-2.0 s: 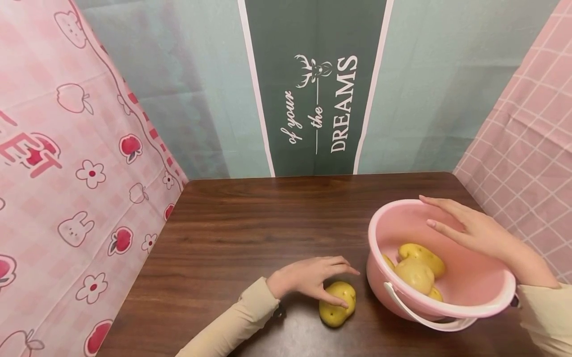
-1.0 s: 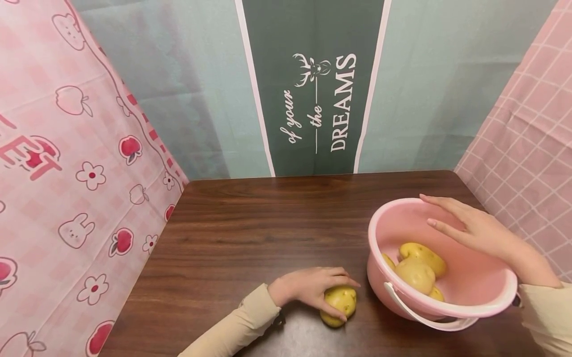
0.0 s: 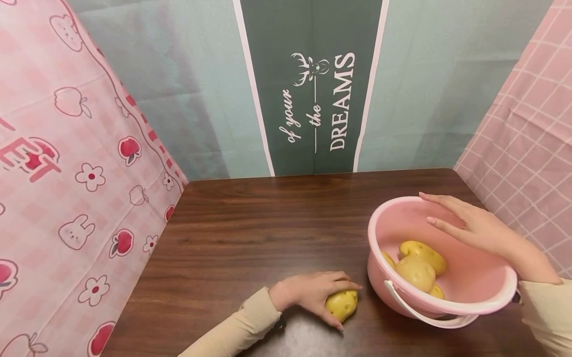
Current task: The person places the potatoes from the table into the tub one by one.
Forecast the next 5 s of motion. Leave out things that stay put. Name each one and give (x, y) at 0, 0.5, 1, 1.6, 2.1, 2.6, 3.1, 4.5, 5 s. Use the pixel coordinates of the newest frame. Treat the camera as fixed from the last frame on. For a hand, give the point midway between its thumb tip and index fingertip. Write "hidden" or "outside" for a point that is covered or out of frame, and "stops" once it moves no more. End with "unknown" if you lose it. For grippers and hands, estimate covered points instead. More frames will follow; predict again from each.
yellow potato with dark spots: (340, 303) (341, 304) (340, 303) (341, 295) (343, 284) (344, 275) (345, 266) (351, 247) (360, 244)
left hand: (360, 314) (360, 315) (358, 312) (359, 303) (362, 292) (363, 282) (364, 272) (372, 255) (382, 252)

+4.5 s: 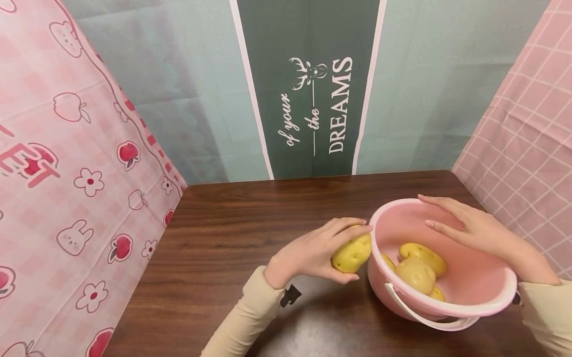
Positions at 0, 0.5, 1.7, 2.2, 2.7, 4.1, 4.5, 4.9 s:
yellow potato with dark spots: (350, 250) (360, 246) (374, 241) (376, 239) hidden (396, 239) (400, 239) (404, 242)
left hand: (372, 257) (382, 254) (397, 250) (398, 249) unknown

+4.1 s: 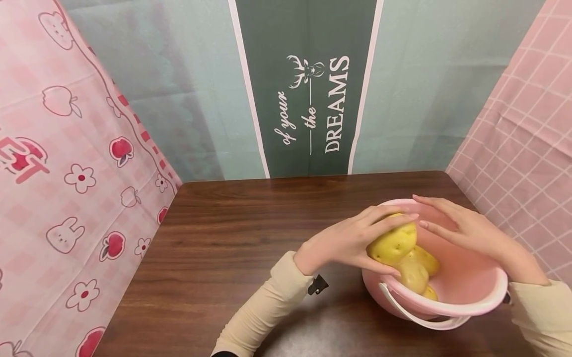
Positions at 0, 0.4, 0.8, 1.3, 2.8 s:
yellow potato with dark spots: (391, 239) (396, 239) (399, 241) (398, 241) (404, 263)

